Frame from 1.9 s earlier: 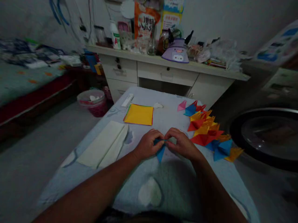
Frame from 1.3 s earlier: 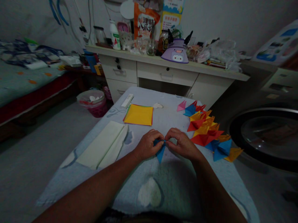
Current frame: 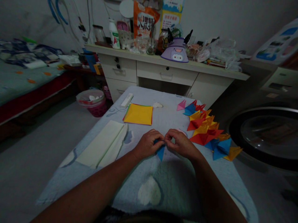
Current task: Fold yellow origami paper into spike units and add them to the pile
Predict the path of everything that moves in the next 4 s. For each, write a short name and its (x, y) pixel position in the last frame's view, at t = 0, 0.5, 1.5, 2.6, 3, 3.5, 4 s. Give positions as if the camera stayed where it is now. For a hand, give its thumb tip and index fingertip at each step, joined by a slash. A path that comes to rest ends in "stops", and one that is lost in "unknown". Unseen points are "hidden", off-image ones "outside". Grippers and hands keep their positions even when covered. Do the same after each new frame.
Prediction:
blue folded origami unit: (160, 150) (160, 150) (160, 151) (162, 148) (163, 145) (162, 145) (163, 141)
left hand: (164, 142)/(164, 143) (165, 142)/(164, 143) (165, 142)/(165, 144) (164, 141)/(163, 143) (163, 142)/(162, 142) (163, 140)/(166, 137) (156, 128)/(156, 124)
right hand: (167, 141)/(165, 143) (168, 143)/(166, 143) (169, 143)/(167, 143) (167, 137)/(167, 138) (170, 133)/(169, 135) (167, 138)/(160, 133) (169, 137)/(168, 137)

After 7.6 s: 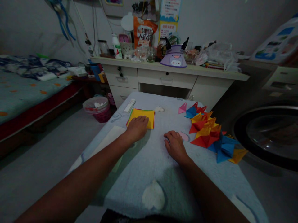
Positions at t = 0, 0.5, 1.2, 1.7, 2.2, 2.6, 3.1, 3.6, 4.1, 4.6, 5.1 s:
yellow origami paper sheet: (142, 118) (141, 118) (142, 118) (146, 117) (165, 133) (170, 134) (169, 136) (169, 136) (170, 137) (169, 145) (168, 146)
left hand: (146, 129)/(149, 121) (144, 129)/(148, 126) (145, 128)/(146, 129) (147, 122)/(150, 122) (154, 127)/(155, 126) (152, 126)/(143, 117) (152, 125)/(137, 115) (151, 124)/(140, 114) (162, 160)/(167, 142) (153, 150)/(160, 147) (155, 151)/(160, 151)
right hand: (166, 141)/(164, 137) (166, 141)/(163, 136) (166, 141)/(164, 137) (166, 140)/(164, 136) (176, 132)/(174, 128) (178, 131)/(179, 129) (179, 133)/(177, 130) (178, 133)/(177, 129) (178, 134)/(182, 125) (178, 138)/(180, 127) (180, 163)/(173, 151)

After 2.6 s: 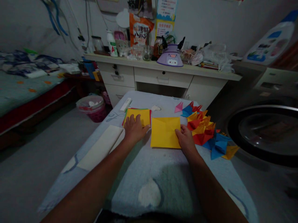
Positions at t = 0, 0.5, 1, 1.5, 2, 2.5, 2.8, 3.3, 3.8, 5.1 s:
yellow origami paper sheet: (166, 133) (165, 134) (166, 134) (166, 136) (165, 143) (164, 144) stops
left hand: (148, 125)/(139, 116) (148, 124)/(133, 114) (147, 123)/(136, 113) (158, 159)/(163, 140) (149, 149)/(156, 145) (152, 150)/(156, 149) (153, 152)/(157, 148) (150, 144)/(150, 132) (149, 145)/(148, 130) (149, 146)/(150, 143)
right hand: (175, 130)/(175, 127) (175, 132)/(173, 129) (175, 132)/(174, 128) (174, 133)/(178, 123) (174, 137)/(176, 126) (176, 161)/(169, 149) (175, 153)/(171, 153) (172, 144)/(173, 135) (172, 144)/(177, 132) (172, 147)/(173, 136)

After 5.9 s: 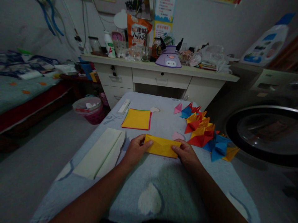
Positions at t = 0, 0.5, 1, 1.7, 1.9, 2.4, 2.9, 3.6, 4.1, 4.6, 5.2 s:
left hand: (153, 142)/(153, 139) (152, 140)/(152, 141) (151, 139)/(151, 142) (150, 139)/(149, 141) (149, 139)/(149, 140) (148, 138)/(148, 140) (149, 139)/(148, 141) (149, 139)/(148, 141) (149, 138)/(148, 141) (149, 140)/(149, 142) (149, 144)/(149, 144)

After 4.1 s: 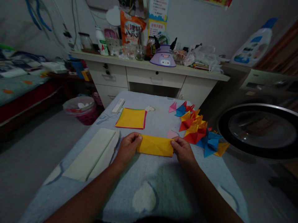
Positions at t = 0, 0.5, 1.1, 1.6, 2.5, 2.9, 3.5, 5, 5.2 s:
yellow origami paper sheet: (156, 146) (156, 146) (156, 149) (156, 149) (156, 148) (157, 148) (157, 148) (158, 148) (158, 154)
left hand: (143, 137)/(143, 140) (144, 139)/(144, 141) (144, 142)/(144, 143) (146, 145)/(149, 146) (144, 156)/(146, 147) (137, 155)/(147, 146) (140, 159)/(145, 134) (146, 143)/(146, 133) (147, 145)/(148, 135)
right hand: (171, 141)/(172, 144) (170, 141)/(170, 144) (170, 142)/(170, 146) (167, 145)/(164, 145) (162, 154)/(167, 144) (171, 156)/(173, 140) (173, 149)/(173, 137) (175, 145)/(178, 149) (175, 144)/(178, 148)

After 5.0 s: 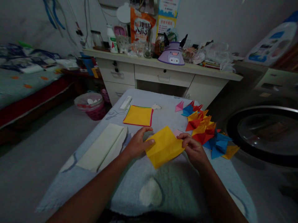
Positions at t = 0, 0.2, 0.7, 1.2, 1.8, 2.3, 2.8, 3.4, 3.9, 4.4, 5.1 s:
yellow origami paper sheet: (164, 147) (164, 153) (164, 153) (160, 143) (162, 142) (166, 142) (164, 135) (161, 133) (159, 136) (159, 138) (159, 140)
left hand: (153, 140)/(153, 131) (154, 143)/(154, 133) (153, 146)/(159, 144) (152, 140)/(154, 136) (150, 137)/(153, 134) (154, 147)/(158, 136) (153, 142)/(155, 142) (153, 140)/(151, 137) (150, 135)/(147, 130) (150, 134)/(148, 129) (149, 133)/(148, 132)
right hand: (182, 144)/(185, 149) (182, 144)/(185, 148) (182, 143)/(185, 147) (179, 146)/(175, 139) (176, 148)/(175, 146) (176, 147)/(179, 143) (178, 146)/(178, 143) (174, 136)/(177, 136) (172, 138)/(171, 133) (170, 138)/(170, 140) (173, 137)/(174, 139)

